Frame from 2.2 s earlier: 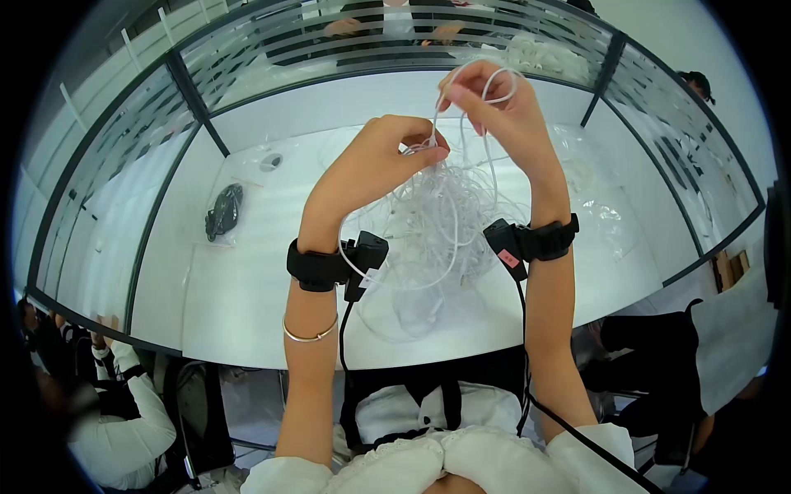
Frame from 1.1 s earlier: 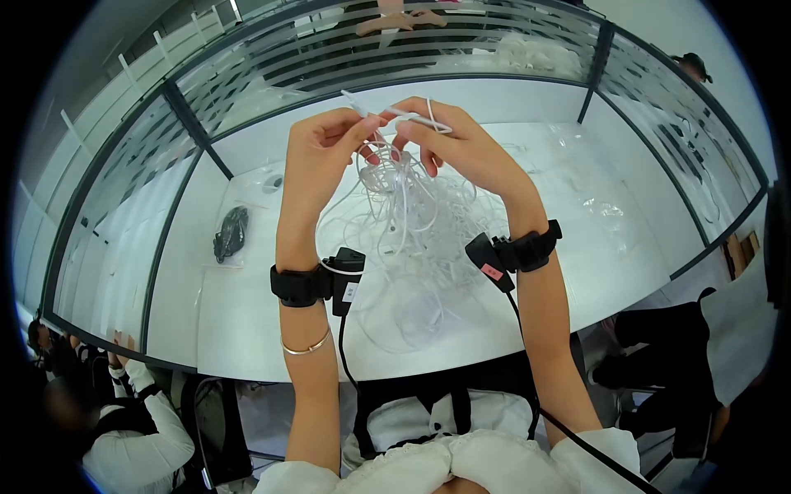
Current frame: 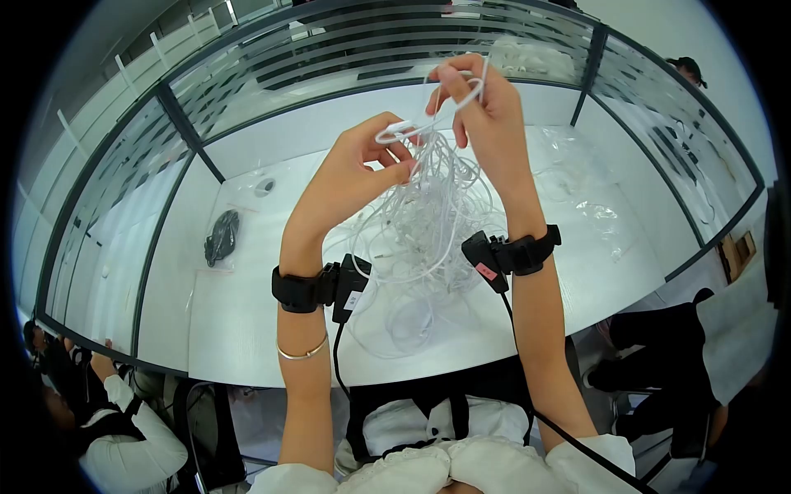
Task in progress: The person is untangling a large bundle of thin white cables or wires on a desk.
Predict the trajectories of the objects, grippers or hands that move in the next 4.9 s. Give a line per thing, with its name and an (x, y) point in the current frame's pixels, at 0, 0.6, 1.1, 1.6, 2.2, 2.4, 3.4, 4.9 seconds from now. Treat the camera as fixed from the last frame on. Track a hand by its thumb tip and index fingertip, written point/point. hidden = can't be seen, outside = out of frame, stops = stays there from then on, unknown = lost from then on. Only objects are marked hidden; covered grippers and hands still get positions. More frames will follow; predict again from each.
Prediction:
white earphone cable: (435, 117) (402, 54) (392, 138) (474, 80) (461, 89) (412, 103) (453, 115) (466, 106)
tangled bundle of white cables: (423, 222) (419, 225) (408, 229) (418, 223) (421, 233) (406, 224) (420, 233) (416, 228)
left hand: (413, 161)/(413, 146) (324, 90)/(319, 87) (388, 113)/(369, 85) (408, 152)/(404, 147) (410, 165)/(404, 163) (364, 109)/(363, 113) (411, 174)/(408, 158) (393, 175)/(395, 157)
right hand: (445, 73)/(436, 77) (407, 124)/(405, 136) (383, 138)/(385, 150) (458, 67)/(446, 70) (410, 95)/(401, 103) (382, 125)/(384, 140) (416, 122)/(413, 144) (431, 98)/(421, 122)

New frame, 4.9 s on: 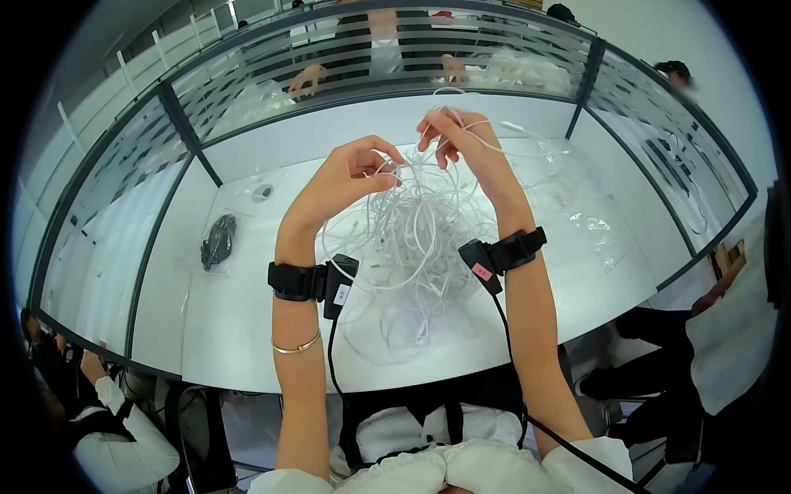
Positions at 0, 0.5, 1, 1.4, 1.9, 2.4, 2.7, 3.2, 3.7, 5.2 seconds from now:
white earphone cable: (467, 121) (549, 105) (603, 113) (570, 109) (569, 126) (429, 140) (398, 177) (399, 171) (394, 180) (381, 191)
tangled bundle of white cables: (415, 237) (412, 233) (397, 225) (404, 240) (408, 249) (404, 233) (401, 243) (401, 239) (401, 241) (399, 250)
left hand: (395, 185)/(397, 168) (334, 163)/(328, 159) (281, 152)/(275, 149) (335, 177)/(338, 162) (381, 186)/(374, 193) (366, 120)/(363, 147) (366, 125)/(362, 150) (356, 118)/(358, 143) (353, 116)/(360, 142) (350, 135)/(354, 159)
right hand: (434, 112)/(423, 135) (546, 73)/(515, 75) (636, 99)/(611, 82) (595, 73)/(552, 63) (587, 73)/(544, 75) (396, 155)/(397, 152) (377, 181)/(381, 168) (394, 171)/(397, 157) (389, 172)/(399, 159) (382, 195)/(385, 184)

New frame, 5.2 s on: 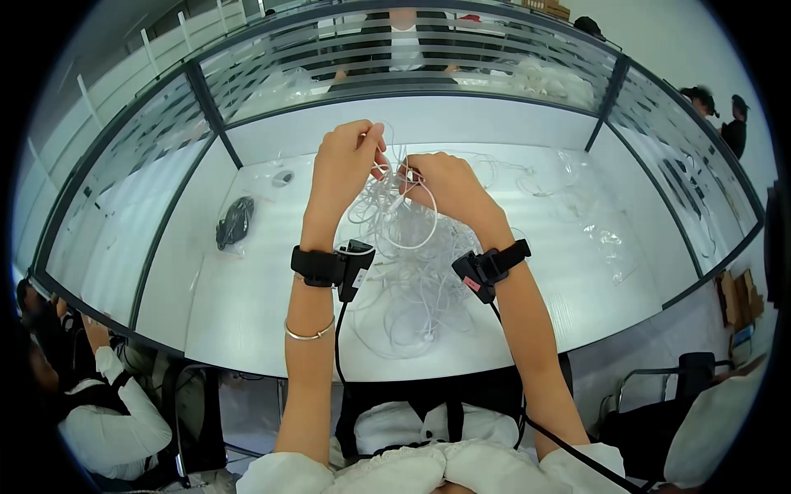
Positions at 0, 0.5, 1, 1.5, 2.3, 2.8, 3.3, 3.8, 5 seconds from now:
white earphone cable: (405, 185) (408, 188) (418, 187) (413, 191) (421, 184) (436, 177) (457, 144) (427, 139) (531, 130)
left hand: (381, 128)/(382, 151) (378, 140)/(375, 163) (366, 133)/(367, 158) (369, 135)/(371, 158) (376, 129)/(374, 154) (357, 113)/(361, 140) (328, 107)/(324, 138) (342, 82)/(353, 117) (269, 111)/(285, 127)
right hand: (406, 189)/(409, 179) (413, 190)/(412, 181) (409, 184)/(412, 177) (402, 196)/(411, 188) (416, 177)/(418, 173) (428, 166)/(431, 171) (454, 112)/(436, 145) (438, 106)/(396, 129) (514, 104)/(517, 105)

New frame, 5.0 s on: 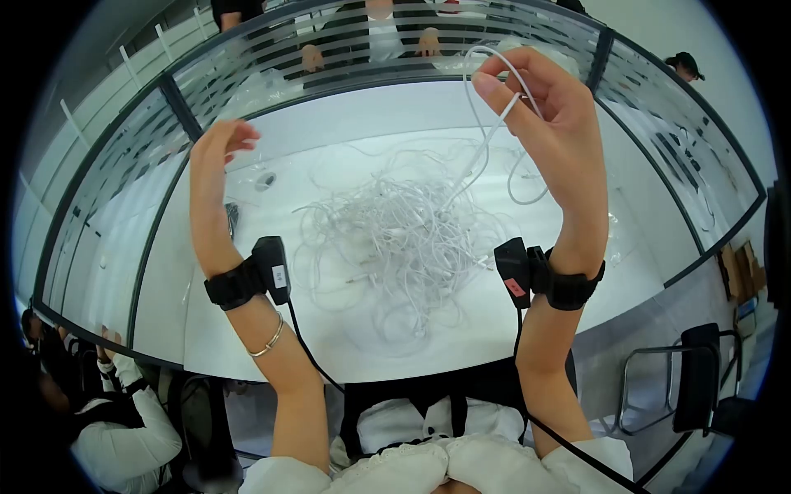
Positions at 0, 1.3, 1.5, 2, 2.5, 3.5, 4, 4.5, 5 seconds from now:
white earphone cable: (504, 111) (188, 123) (215, 111) (402, 101) (666, 199) (390, 94) (373, 95) (357, 152) (372, 156)
left hand: (233, 121)/(251, 134) (121, 146)/(132, 168) (163, 114)/(181, 143) (417, 143)/(412, 165) (519, 238)/(513, 224) (194, 122)/(205, 143) (208, 139)/(215, 154) (239, 167)/(242, 182) (268, 170)/(260, 191)
right hand: (482, 84)/(487, 85) (511, 87)/(494, 92) (483, 104)/(481, 103) (501, 68)/(485, 107) (739, 171)/(744, 168) (617, 92)/(610, 101) (558, 123)/(559, 134) (470, 195)/(477, 196) (499, 184)/(493, 178)

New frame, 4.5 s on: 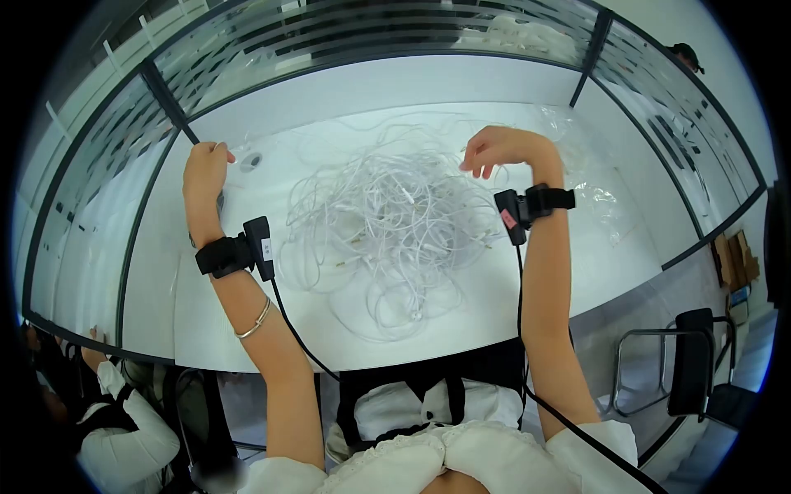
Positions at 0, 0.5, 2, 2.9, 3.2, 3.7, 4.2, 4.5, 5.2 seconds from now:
white earphone cable: (346, 126) (364, 129) (407, 117) (298, 39) (238, 75) (260, 73) (330, 84) (346, 112) (329, 117)
left hand: (222, 146)/(225, 162) (252, 147)/(244, 169) (398, 97)/(361, 143) (107, 106)/(114, 168) (39, 190)/(60, 244) (39, 220)/(64, 276) (125, 117)/(124, 198) (173, 95)/(160, 172) (260, 71)/(235, 143)
right hand: (467, 169)/(475, 170) (498, 158)/(491, 152) (384, 133)/(385, 106) (440, 48)/(472, 86) (434, 95)/(451, 119) (509, 59)/(513, 95) (532, 89)/(529, 113) (493, 128)/(499, 142) (320, 128)/(324, 171)

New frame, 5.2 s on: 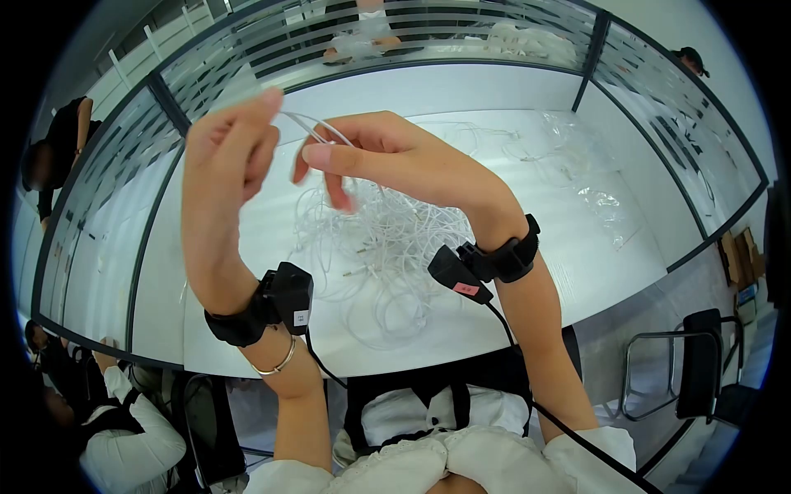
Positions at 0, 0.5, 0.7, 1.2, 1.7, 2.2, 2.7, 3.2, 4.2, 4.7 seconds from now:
white earphone cable: (328, 131) (289, 106) (293, 89) (322, 86) (412, 60) (429, 41) (384, 18) (236, 99) (293, 139) (197, 146)
left hand: (261, 88)/(239, 157) (122, 120)/(126, 188) (104, 129)/(113, 200) (111, 133)/(118, 185) (238, 102)/(219, 150) (300, 142)/(281, 170) (308, 92)/(348, 72) (113, 110)/(130, 164) (248, 102)/(243, 120) (93, 123)/(109, 187)
right hand: (319, 142)/(326, 183) (413, 104)/(436, 144) (451, 80)/(469, 118) (492, 81)/(500, 116) (552, 61)/(557, 83) (545, 18)/(513, 36) outside/(449, 43) (390, 97)/(376, 127) (343, 163)/(357, 183) (288, 181)/(297, 207)

